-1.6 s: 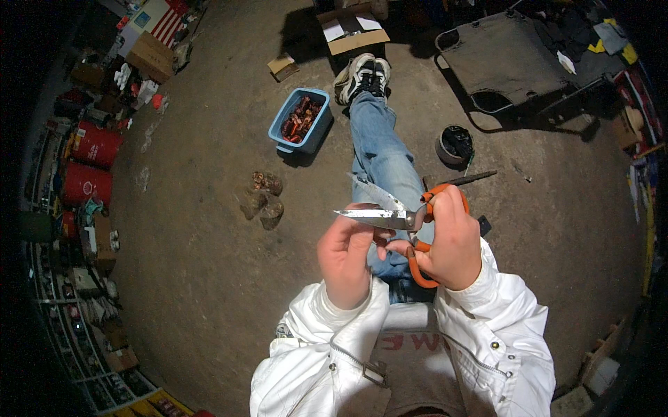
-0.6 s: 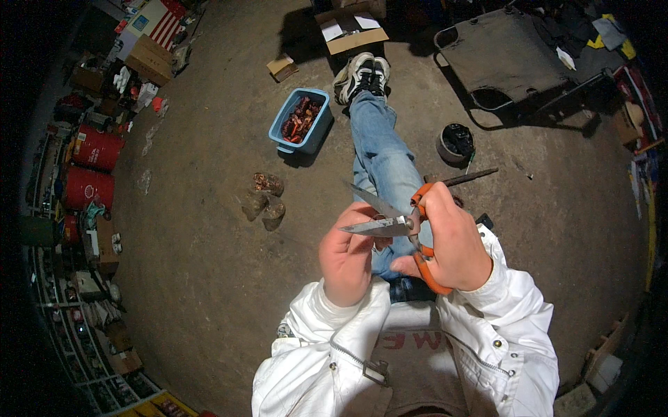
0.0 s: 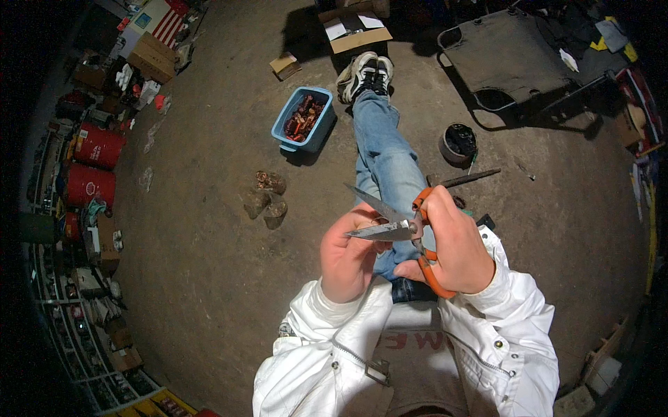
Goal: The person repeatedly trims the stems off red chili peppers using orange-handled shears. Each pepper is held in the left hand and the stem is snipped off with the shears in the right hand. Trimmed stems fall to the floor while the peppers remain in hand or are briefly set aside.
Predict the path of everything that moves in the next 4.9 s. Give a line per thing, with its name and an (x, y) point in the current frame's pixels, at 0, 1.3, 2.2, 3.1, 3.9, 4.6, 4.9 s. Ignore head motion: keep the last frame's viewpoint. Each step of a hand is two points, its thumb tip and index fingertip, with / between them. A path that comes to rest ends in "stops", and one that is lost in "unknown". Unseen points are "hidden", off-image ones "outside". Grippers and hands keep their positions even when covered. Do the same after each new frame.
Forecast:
orange-handled shears: (410, 228) (418, 228) (413, 228) (454, 199) (440, 212) (414, 223) (411, 222)
thin piece of wire: hidden hidden hidden (390, 233) (378, 221) hidden hidden
left hand: (365, 234)/(375, 232) (372, 237)/(377, 236) (359, 237)/(364, 241) (376, 235)/(382, 245) (360, 223)/(378, 231) (356, 228)/(373, 219) (355, 228)/(373, 216)
right hand: (395, 271)/(421, 222) (399, 259)/(441, 213) (398, 260)/(436, 211) (403, 240)/(422, 233) (400, 244)/(429, 210) (408, 238)/(437, 200) (417, 228)/(439, 202)

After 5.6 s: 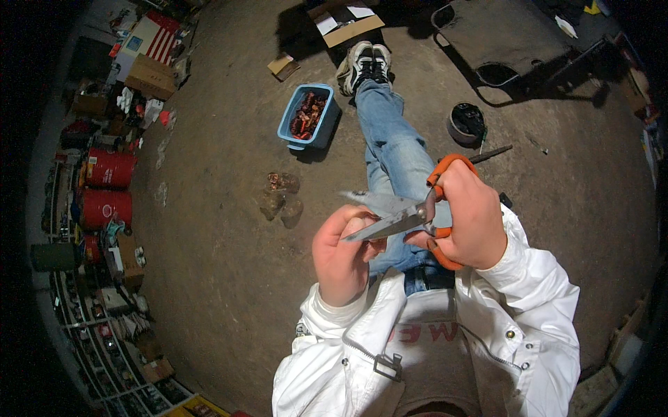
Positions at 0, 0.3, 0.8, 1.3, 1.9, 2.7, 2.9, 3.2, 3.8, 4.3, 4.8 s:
orange-handled shears: (420, 214) (417, 215) (417, 217) (414, 220) (417, 216) (415, 226) (424, 210) (407, 224) stops
thin piece of wire: hidden hidden hidden hidden hidden (370, 211) (373, 218) (371, 231) (367, 253) stops
right hand: (405, 237)/(440, 193) (404, 236)/(438, 191) (404, 237)/(435, 197) (402, 249)/(433, 202) (403, 244)/(436, 196) (403, 257)/(429, 237) (406, 252)/(432, 227) (398, 266)/(429, 214) (394, 265)/(435, 216) (393, 269)/(435, 215) (393, 263)/(436, 217)

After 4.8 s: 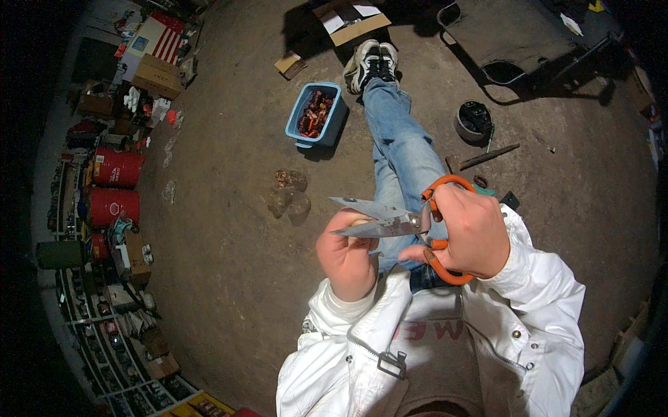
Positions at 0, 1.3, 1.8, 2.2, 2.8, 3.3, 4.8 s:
orange-handled shears: (413, 222) (413, 224) (409, 223) (412, 225) (409, 222) (408, 221) (446, 163)
thin piece of wire: (373, 249) hidden hidden hidden hidden hidden (389, 208)
left hand: (362, 227)/(372, 224) (361, 225)/(373, 223) (364, 220)/(374, 214) (370, 223)/(373, 215) (368, 222)/(374, 215) (364, 221)/(376, 218) (379, 212)/(391, 220)
right hand: (399, 259)/(443, 214) (401, 264)/(437, 217) (400, 263)/(434, 207) (400, 268)/(437, 215) (401, 262)/(432, 203) (400, 267)/(435, 209) (400, 214)/(406, 203)

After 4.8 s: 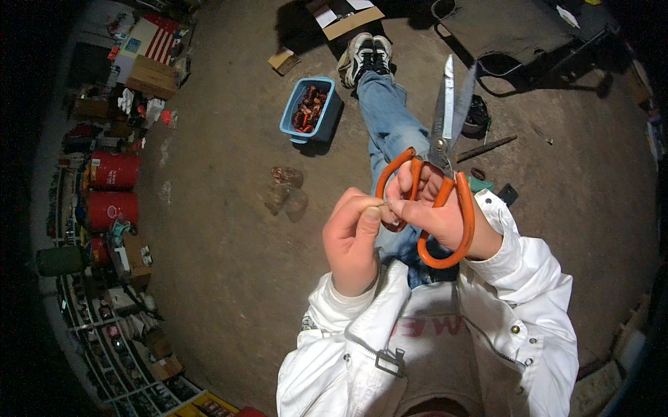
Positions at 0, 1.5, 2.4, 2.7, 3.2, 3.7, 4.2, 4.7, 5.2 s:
orange-handled shears: (441, 156) (439, 174) (439, 168) (436, 171) (451, 158) (459, 155) (450, 164) (450, 161) (462, 150)
thin piece of wire: (384, 203) (353, 199) (359, 199) (365, 202) (393, 213) (397, 213) (389, 222) (399, 223) (403, 209)
left hand: (374, 208)/(387, 216) (335, 196)/(353, 210) (348, 201)/(365, 212) (355, 204)/(373, 215) (385, 214)/(394, 225) (383, 220)/(388, 219) (363, 222)/(379, 228) (387, 224)/(389, 241) (422, 234)/(407, 211)
right hand: (395, 209)/(401, 198) (405, 239)/(417, 219) (401, 238)/(414, 216) (403, 234)/(416, 221) (408, 216)/(420, 208) (412, 221)/(426, 202) (409, 231)/(421, 211) (412, 227)/(426, 207) (413, 208)/(437, 188)

